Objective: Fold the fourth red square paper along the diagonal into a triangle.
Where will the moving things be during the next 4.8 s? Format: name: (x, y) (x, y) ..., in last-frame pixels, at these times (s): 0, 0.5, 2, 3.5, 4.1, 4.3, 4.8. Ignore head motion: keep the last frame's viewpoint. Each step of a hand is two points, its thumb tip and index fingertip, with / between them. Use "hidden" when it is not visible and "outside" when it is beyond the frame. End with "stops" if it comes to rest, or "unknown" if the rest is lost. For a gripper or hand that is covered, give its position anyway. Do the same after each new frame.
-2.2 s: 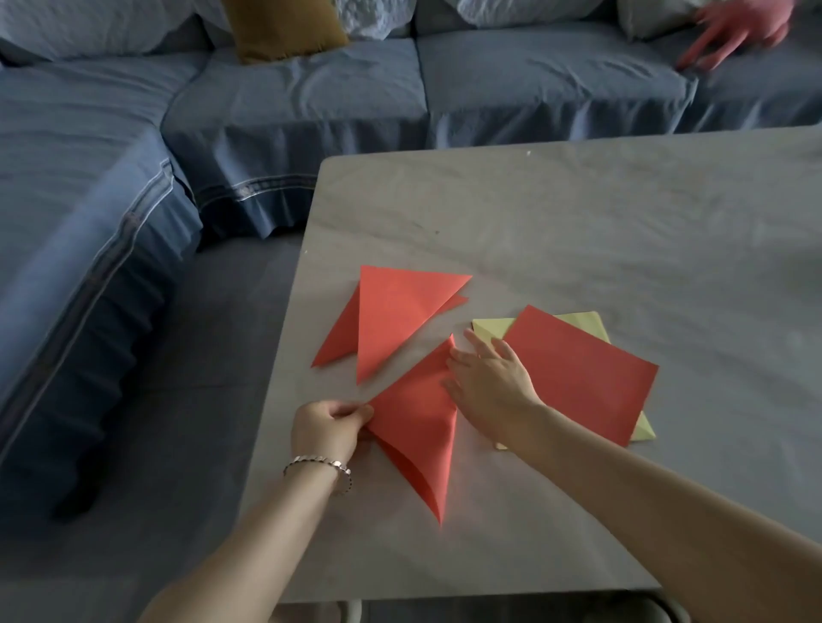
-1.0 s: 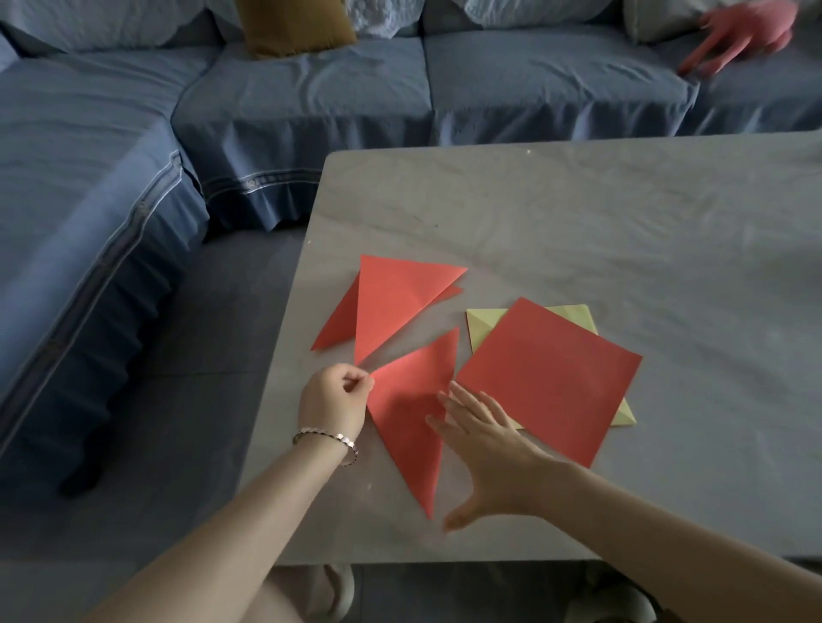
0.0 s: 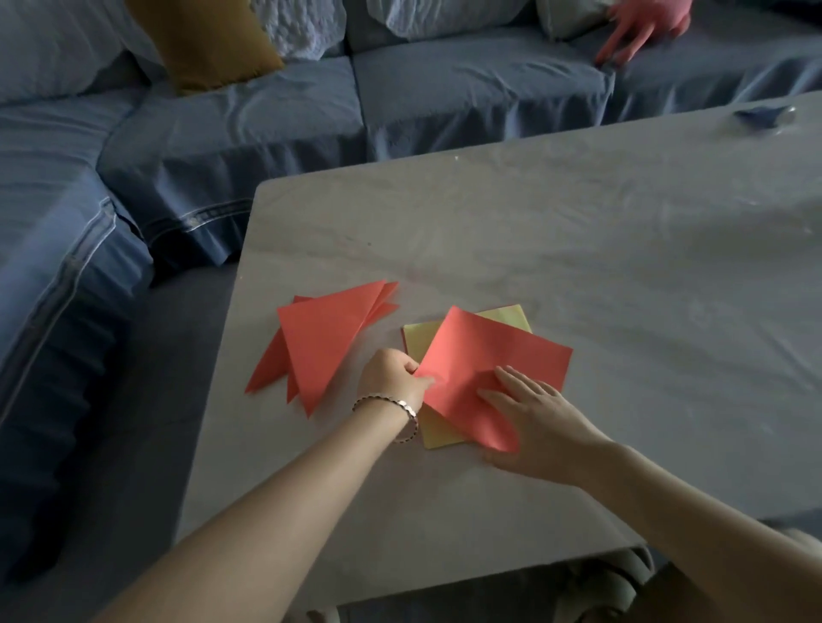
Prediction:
red square paper: (491, 372) (444, 414) (457, 406) (458, 402) (456, 408) (437, 423) (378, 464)
left hand: (434, 377)/(427, 382) (422, 413)/(406, 404) (430, 371)/(436, 352) (434, 363)/(438, 334) (430, 370)/(436, 342) (420, 379)/(421, 356) (358, 409)/(355, 413)
right hand: (471, 449)/(471, 379) (494, 452)/(500, 453) (465, 359)/(473, 348) (472, 345)/(467, 334) (464, 349)/(466, 340) (446, 358)/(442, 352) (368, 391)/(355, 388)

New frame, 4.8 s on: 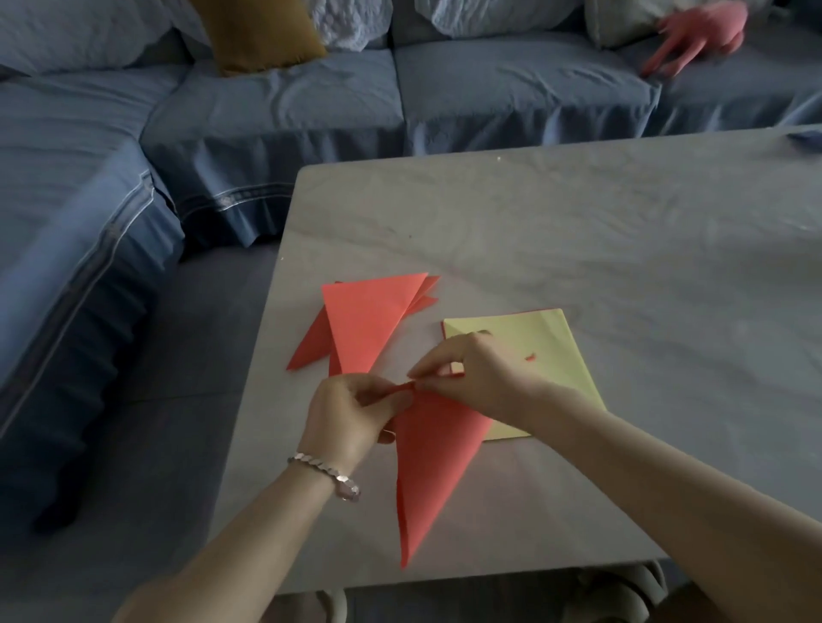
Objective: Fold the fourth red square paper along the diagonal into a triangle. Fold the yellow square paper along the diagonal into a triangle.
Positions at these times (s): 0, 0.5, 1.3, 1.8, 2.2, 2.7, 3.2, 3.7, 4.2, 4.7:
red square paper: (434, 450) (378, 441) (371, 435) (365, 439) (371, 450) (397, 404) (414, 327) (421, 332) stops
yellow square paper: (533, 353) (533, 353) (533, 353) (533, 353) (533, 353) (533, 353) (533, 353) (524, 359) (496, 414) (471, 403)
left hand: (407, 396)/(407, 399) (359, 414)/(352, 419) (350, 413)/(343, 418) (350, 412)/(344, 419) (348, 412)/(342, 418) (375, 360)/(367, 368) (422, 363)/(409, 342) (437, 382)/(435, 372) (435, 368)/(416, 365) (419, 413)/(420, 406)
right hand: (419, 379)/(405, 375) (444, 457)/(413, 456) (451, 379)/(426, 349) (407, 426)/(430, 358) (391, 540)/(413, 406) (470, 423)/(477, 396) (521, 467)/(522, 418) (525, 389)/(521, 392) (549, 422)/(530, 419) (518, 409)/(526, 416)

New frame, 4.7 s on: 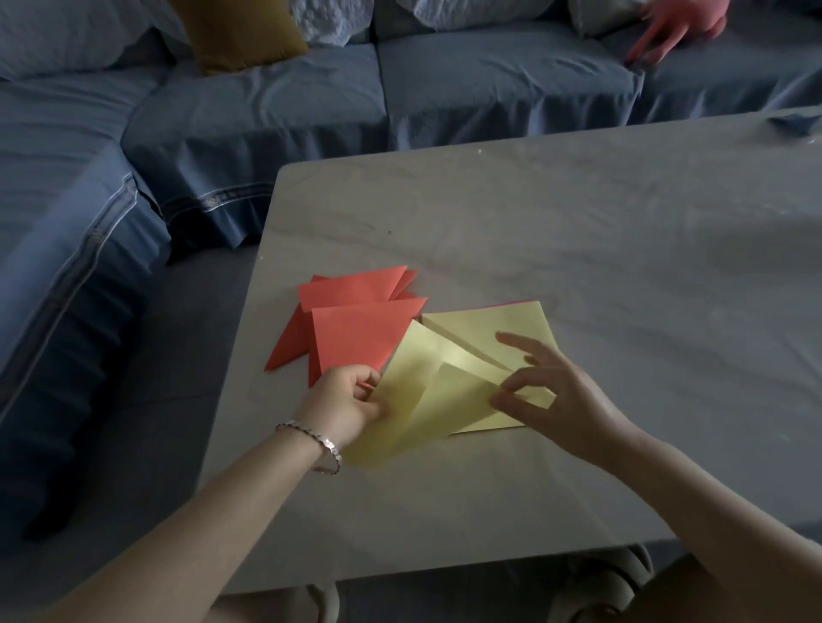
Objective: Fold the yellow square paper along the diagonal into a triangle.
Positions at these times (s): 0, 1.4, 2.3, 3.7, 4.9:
yellow square paper: (430, 396) (417, 395) (450, 403) (457, 397) (346, 433)
left hand: (393, 408)/(392, 401) (380, 352)/(376, 375) (437, 363)/(436, 351) (435, 354)/(443, 325) (313, 404)/(310, 404)
right hand: (486, 400)/(493, 407) (480, 440)/(467, 430) (472, 357)/(489, 338) (467, 344)/(471, 337) (422, 509)/(379, 468)

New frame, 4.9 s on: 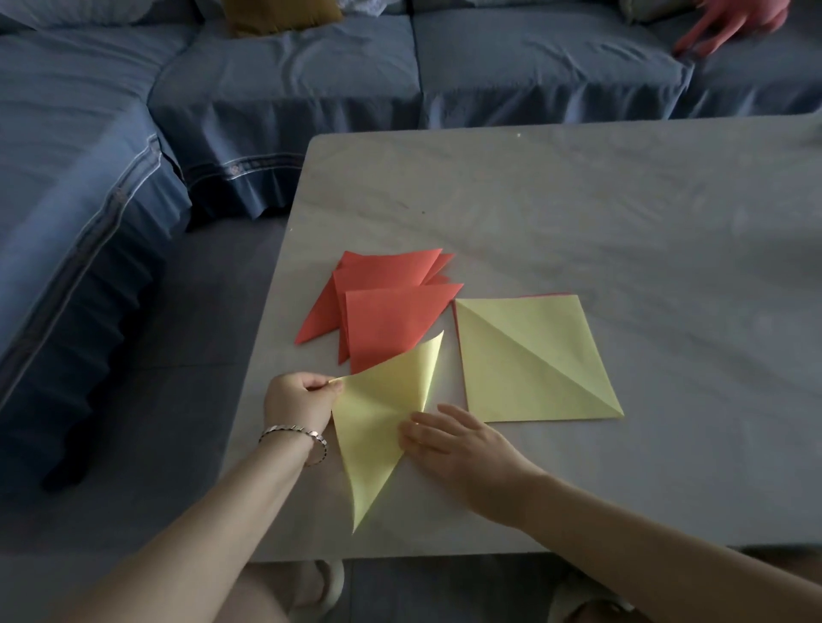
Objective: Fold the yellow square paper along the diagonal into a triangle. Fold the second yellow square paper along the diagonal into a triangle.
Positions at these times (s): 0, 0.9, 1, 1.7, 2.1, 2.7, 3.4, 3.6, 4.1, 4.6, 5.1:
yellow square paper: (380, 414) (380, 418) (379, 417) (379, 403) (376, 312) (359, 312) stops
yellow square paper: (532, 357) (532, 357) (532, 357) (532, 357) (532, 357) (534, 346) (499, 394) (490, 402) (520, 385) (527, 380) (531, 391)
left hand: (342, 381)/(339, 381) (341, 378)/(333, 377) (341, 379)/(333, 377) (340, 354)/(340, 356) (361, 284)/(334, 251) (473, 367)/(469, 346) (434, 341)/(421, 355) (458, 382)/(434, 382) (448, 388)/(456, 391) (498, 354)/(491, 332) (492, 355)/(490, 328)
right hand: (447, 495)/(406, 451) (418, 385)/(445, 338) (408, 399)/(444, 340) (399, 458)/(403, 398) (512, 408)/(511, 366) (518, 401)/(510, 370) (540, 443)/(529, 436) (535, 439)/(525, 436) (547, 360)/(552, 368) (537, 347)/(547, 356) (526, 344)/(542, 331)

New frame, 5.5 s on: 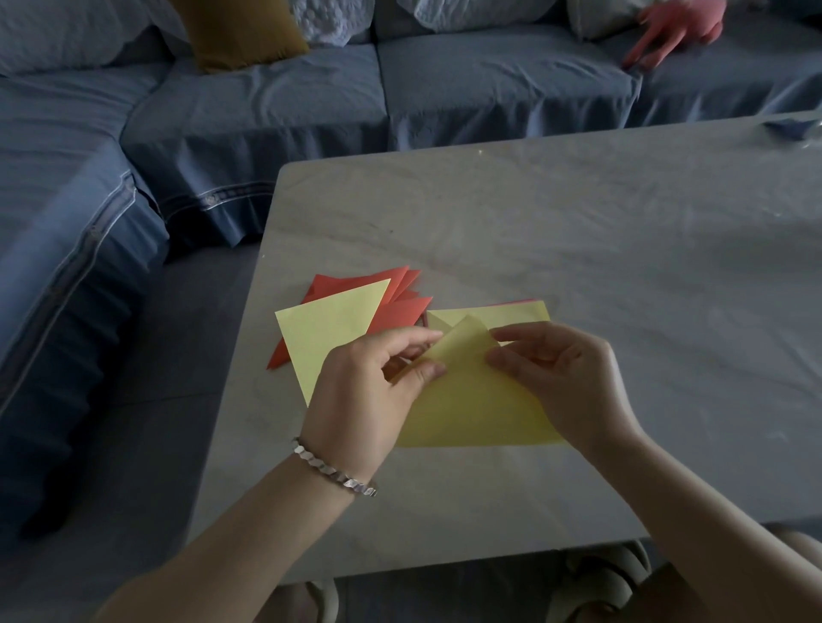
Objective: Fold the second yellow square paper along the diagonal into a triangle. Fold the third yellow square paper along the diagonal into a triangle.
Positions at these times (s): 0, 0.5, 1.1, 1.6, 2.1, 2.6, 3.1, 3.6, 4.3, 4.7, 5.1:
yellow square paper: (473, 394) (477, 396) (405, 449) (346, 431) (345, 429) (346, 431) (343, 437) (340, 384) (326, 333) stops
yellow square paper: (509, 313) (509, 313) (509, 313) (509, 313) (509, 313) (509, 313) (509, 313) (509, 313) (493, 353) (496, 349) (488, 363)
left hand: (442, 359)/(444, 325) (446, 361)/(449, 331) (392, 390)/(395, 392) (314, 398)/(311, 401) (312, 399)/(309, 400) (312, 398)/(306, 399) (312, 401)/(309, 402) (296, 346)/(292, 348) (445, 388)/(432, 369) (460, 380)/(441, 369) (435, 348)/(383, 324)
right hand: (479, 352)/(490, 337) (486, 346)/(492, 340) (406, 375)/(393, 371) (422, 486)/(377, 447) (431, 437)/(415, 419) (400, 385)/(415, 348) (347, 527)/(392, 396) (415, 439)/(415, 420) (487, 420)/(484, 383) (480, 402)/(474, 371) (492, 410)/(478, 402)

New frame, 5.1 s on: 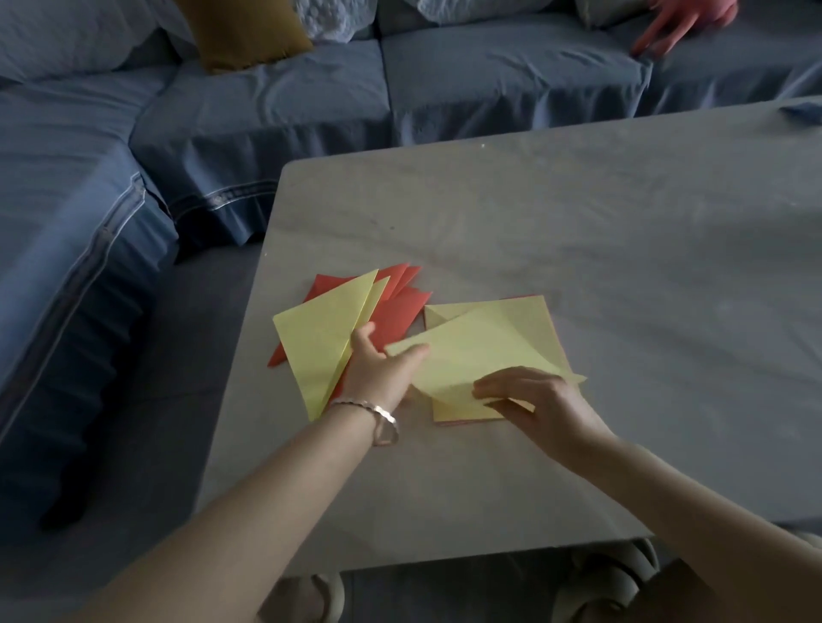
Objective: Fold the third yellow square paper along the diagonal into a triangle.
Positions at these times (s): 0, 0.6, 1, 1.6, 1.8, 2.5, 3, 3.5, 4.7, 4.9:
yellow square paper: (475, 360) (427, 407) (444, 413) (452, 412) (452, 409) (453, 403) (449, 405) (360, 434) (332, 420) (325, 422)
left hand: (431, 345)/(380, 321) (413, 398)/(410, 377) (428, 376)/(434, 378) (444, 379)/(442, 355) (434, 369)/(440, 345) (431, 362)/(445, 327) (433, 366)/(445, 329) (376, 379)/(371, 398) (325, 395)/(315, 409) (323, 393)/(312, 409)
right hand: (488, 407)/(475, 399) (470, 388)/(472, 400) (470, 384)/(482, 377) (472, 359)/(482, 341) (475, 354)/(483, 344) (479, 350)/(480, 336) (476, 355)/(477, 340) (418, 368)/(403, 359) (426, 375)/(413, 335) (430, 394)/(407, 359)

